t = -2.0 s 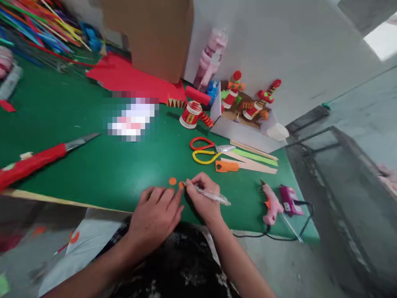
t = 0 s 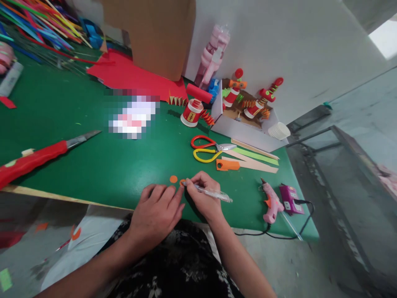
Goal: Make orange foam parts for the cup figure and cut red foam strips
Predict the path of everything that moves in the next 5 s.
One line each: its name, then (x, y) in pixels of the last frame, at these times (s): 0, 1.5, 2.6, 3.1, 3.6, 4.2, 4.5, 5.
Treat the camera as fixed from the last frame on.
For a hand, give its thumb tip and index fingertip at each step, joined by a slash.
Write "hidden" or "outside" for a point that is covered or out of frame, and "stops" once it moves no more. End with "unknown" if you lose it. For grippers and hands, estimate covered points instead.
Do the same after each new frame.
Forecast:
clear white pen: (211, 193) (210, 192) (220, 184) (213, 191) (208, 191) (212, 186) (208, 195) (208, 194)
left hand: (182, 201)/(183, 187) (182, 201)/(183, 186) (177, 204)/(181, 189) (174, 206)/(177, 192) (174, 204)/(178, 189) (173, 205)/(179, 191) stops
right hand: (186, 179)/(190, 187) (187, 177)/(190, 187) (202, 170)/(204, 175) (191, 179)/(197, 185) (182, 181)/(191, 186) (188, 175)/(196, 183) (184, 183)/(192, 188) (186, 182)/(192, 184)

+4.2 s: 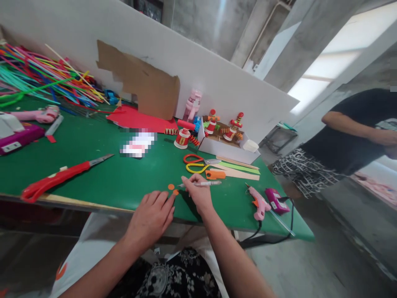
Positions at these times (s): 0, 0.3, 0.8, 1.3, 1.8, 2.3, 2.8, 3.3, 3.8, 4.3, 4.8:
clear white pen: (202, 184) (200, 192) (200, 191) (201, 188) (200, 188) stops
right hand: (182, 176)/(189, 185) (180, 183)/(186, 188) (181, 182)/(186, 185) (182, 179)/(188, 189) (182, 179)/(188, 188) (182, 184)/(187, 190) stops

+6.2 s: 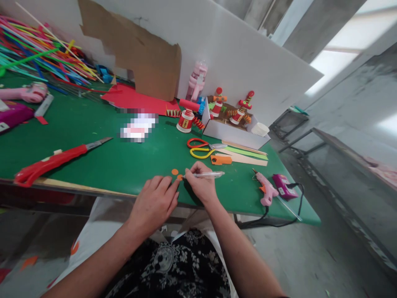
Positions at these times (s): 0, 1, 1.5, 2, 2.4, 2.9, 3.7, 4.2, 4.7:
clear white pen: (205, 175) (210, 173) (208, 174) (205, 174) (204, 174) (205, 174) (205, 175) (205, 174) (218, 172)
right hand: (187, 169)/(192, 176) (192, 165)/(196, 173) (188, 169)/(194, 176) (186, 169)/(192, 176) (186, 169)/(192, 177) (186, 169)/(192, 176) (186, 170)/(192, 176) (185, 170)/(191, 177) (200, 157)/(199, 157)

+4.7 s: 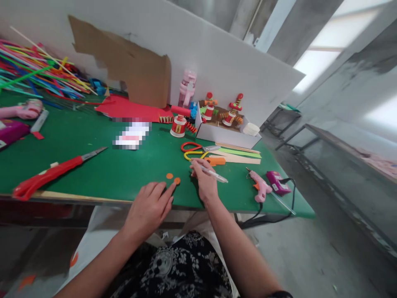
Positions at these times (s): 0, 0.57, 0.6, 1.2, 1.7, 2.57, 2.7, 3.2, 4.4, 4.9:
clear white pen: (210, 172) (202, 182) (202, 182) (205, 190) (205, 181) (193, 171) (197, 168) (196, 171) stops
left hand: (171, 196)/(176, 183) (167, 201)/(177, 188) (167, 201)/(177, 188) (166, 201)/(171, 190) (163, 188)/(169, 179) (168, 187)/(170, 179) stops
right hand: (192, 160)/(192, 160) (185, 182)/(185, 177) (185, 183)/(185, 177) (188, 182)/(187, 181) (191, 166)/(190, 173) (174, 161)/(181, 169) (177, 160)/(184, 169) (176, 166)/(183, 173) (176, 170)/(182, 175) (176, 169)/(182, 175)

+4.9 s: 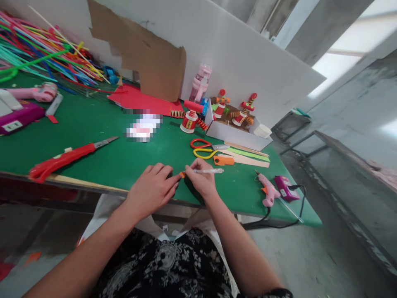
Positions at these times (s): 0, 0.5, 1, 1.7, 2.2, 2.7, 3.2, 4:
clear white pen: (205, 171) (204, 171) (204, 171) (204, 171) (203, 171) (204, 171) (214, 181) (216, 189)
small orange foam disc: (182, 175) (182, 175) (182, 175) (181, 175) (181, 175) (182, 175) (181, 179) (176, 185)
left hand: (176, 183)/(180, 176) (176, 183)/(180, 176) (176, 183)/(180, 176) (176, 183)/(180, 176) (176, 183)/(180, 176) (177, 183)/(180, 176) (165, 187)/(177, 182) (175, 203)/(180, 189)
right hand: (186, 166)/(192, 172) (187, 166)/(192, 172) (186, 166)/(192, 172) (185, 166)/(190, 173) (185, 167)/(191, 173) (184, 167)/(190, 173) (190, 167)/(188, 171) (197, 168)/(194, 169)

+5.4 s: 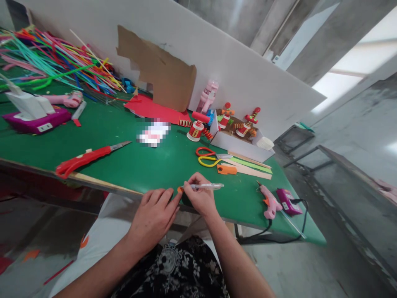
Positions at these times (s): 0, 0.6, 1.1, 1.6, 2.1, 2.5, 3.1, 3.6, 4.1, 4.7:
clear white pen: (203, 186) (202, 186) (202, 186) (203, 186) (203, 185) (203, 185) (212, 203) (201, 218) (204, 187) (203, 187)
left hand: (176, 204)/(181, 192) (175, 204)/(181, 193) (175, 203)/(181, 192) (173, 204)/(180, 192) (172, 203)/(180, 192) (172, 204)/(180, 192) (165, 207)/(180, 197) (168, 199)/(174, 190) (175, 205)/(179, 192) (174, 203)/(179, 192)
right hand: (185, 182)/(189, 187) (184, 181)/(189, 188) (184, 181)/(189, 188) (183, 182)/(188, 188) (183, 183)/(188, 188) (183, 183)/(188, 188) (192, 184)/(187, 188) (183, 201)/(177, 196) (188, 176)/(189, 176) (182, 180)/(189, 187)

